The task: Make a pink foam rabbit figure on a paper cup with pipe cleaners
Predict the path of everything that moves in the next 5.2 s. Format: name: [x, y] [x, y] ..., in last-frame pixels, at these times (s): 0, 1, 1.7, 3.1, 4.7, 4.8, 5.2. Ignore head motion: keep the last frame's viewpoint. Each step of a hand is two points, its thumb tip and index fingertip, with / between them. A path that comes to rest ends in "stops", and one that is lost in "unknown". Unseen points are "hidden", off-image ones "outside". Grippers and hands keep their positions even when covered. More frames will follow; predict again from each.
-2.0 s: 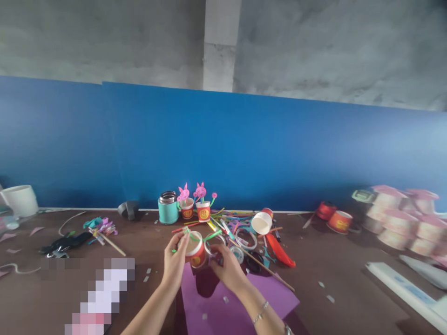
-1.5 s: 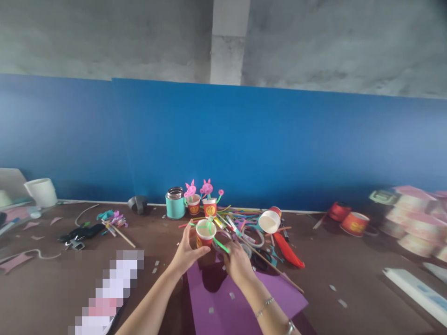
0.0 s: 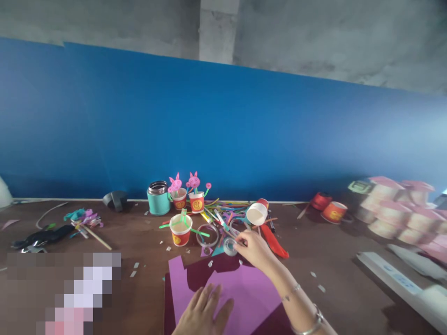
small clear tape roll: [230, 247] [205, 285] [217, 254] [197, 282] [195, 281] [195, 282] [194, 277]
pink-purple foam sheet: [230, 298] [234, 314] [234, 309] [233, 294] stops
left hand: [221, 321]/[234, 303] [194, 313]/[193, 261] [198, 329]/[187, 262] [194, 294]/[198, 260] [195, 297]/[197, 258] [196, 294]/[198, 258] [188, 293]/[197, 254]
right hand: [237, 243]/[235, 242] [208, 298]/[199, 262] [222, 261]/[214, 247] [244, 233]/[237, 234] unknown

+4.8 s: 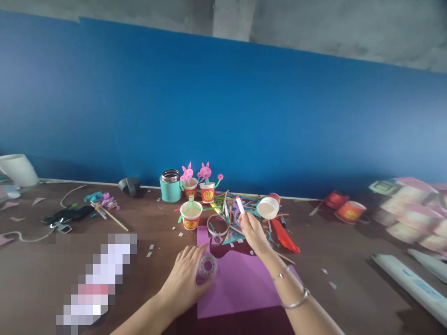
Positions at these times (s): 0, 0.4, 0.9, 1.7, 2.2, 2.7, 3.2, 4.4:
small clear tape roll: [207, 267] [207, 263] [204, 259] [205, 255] [207, 257] [209, 260] [210, 261] [208, 264]
white marker with red tip: hidden [234, 213] [239, 212] [227, 242] [225, 239] [222, 242] [238, 225] [239, 226]
left hand: [208, 278]/[210, 246] [201, 276]/[209, 242] [205, 268]/[205, 244] [202, 264]/[209, 247] [199, 267]/[213, 252] [200, 270]/[216, 253] [205, 274]/[210, 241] [208, 273]/[211, 243]

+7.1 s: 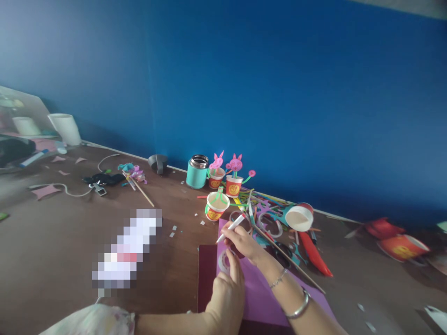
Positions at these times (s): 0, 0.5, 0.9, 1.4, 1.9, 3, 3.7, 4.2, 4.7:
white marker with red tip: [230, 228] [227, 229] [222, 232] [219, 233] [222, 232] [254, 248] [262, 288] [213, 314] [204, 295]
left hand: [231, 277]/[234, 257] [235, 281]/[239, 260] [233, 287]/[242, 263] [233, 286]/[241, 263] [234, 283]/[240, 262] [217, 279]/[231, 262] [221, 273]/[234, 267] [217, 270]/[230, 268] unknown
right hand: [221, 229]/[224, 235] [218, 232]/[223, 237] [217, 239]/[219, 242] [215, 241]/[220, 245] [218, 238]/[221, 243] [243, 248]/[246, 254] [246, 278]/[251, 289] [213, 311]/[208, 303] [211, 295]/[204, 284]

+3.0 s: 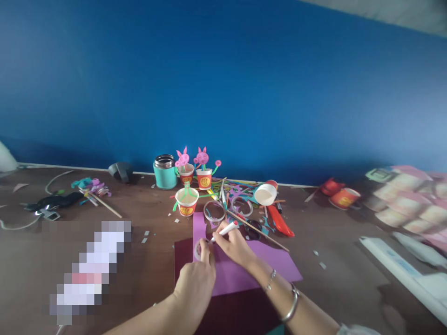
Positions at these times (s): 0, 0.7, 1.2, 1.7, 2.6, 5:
white marker with red tip: [225, 231] [233, 263] [191, 300] [182, 286] [172, 278] [228, 263]
right hand: [215, 233]/[218, 238] [219, 259]/[224, 267] [190, 298]/[185, 292] [188, 284]/[181, 277] [180, 275]/[177, 268] [223, 266]/[214, 265]

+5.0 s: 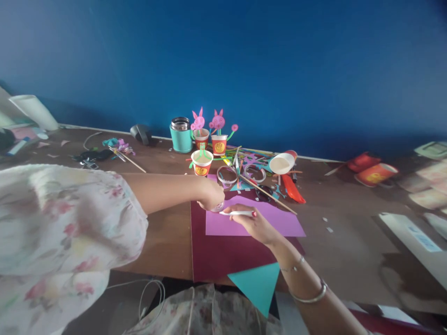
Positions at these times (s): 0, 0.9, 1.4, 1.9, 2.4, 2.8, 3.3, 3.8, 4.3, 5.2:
small clear tape roll: [217, 204] [217, 204] [217, 184] [214, 187] [214, 187] [214, 187] [217, 191] [230, 207] [232, 203] [214, 188]
white marker with red tip: [237, 213] [251, 200] [252, 199] [243, 205] [243, 206] [243, 207] [252, 200] [255, 198] [255, 198] [253, 205]
left hand: [205, 203]/[218, 208] [220, 208]/[221, 205] [219, 184]/[215, 178] [217, 185]/[214, 184] [217, 187]/[214, 184] [217, 187]/[215, 184] [221, 195]/[216, 183] [230, 217]/[233, 196] [229, 212]/[234, 192] [216, 194]/[214, 184]
right hand: [233, 215]/[224, 214] [250, 201]/[241, 197] [253, 192]/[244, 193] [239, 204]/[238, 206] [238, 205]/[239, 209] [240, 207]/[239, 210] [248, 197]/[249, 202] [253, 195]/[253, 198] [253, 194]/[253, 199] [250, 201]/[250, 207]

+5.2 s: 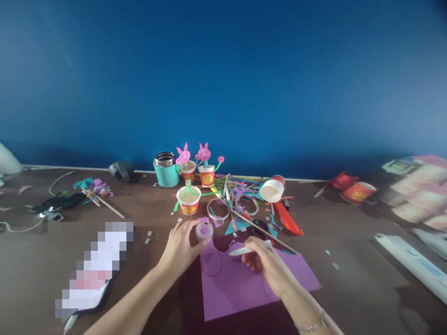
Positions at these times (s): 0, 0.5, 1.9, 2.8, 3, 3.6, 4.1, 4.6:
pink-purple foam sheet: [248, 284] [252, 288] [231, 258] stops
white marker with red tip: [250, 248] [253, 259] [248, 231] [216, 237] [215, 240] [206, 226] [211, 217] [217, 234]
right hand: [245, 244]/[246, 252] [246, 252]/[249, 262] [237, 229]/[240, 239] [214, 235]/[208, 236] [213, 238]/[207, 239] [207, 227]/[205, 229] [209, 218]/[210, 223] [212, 232]/[210, 235]

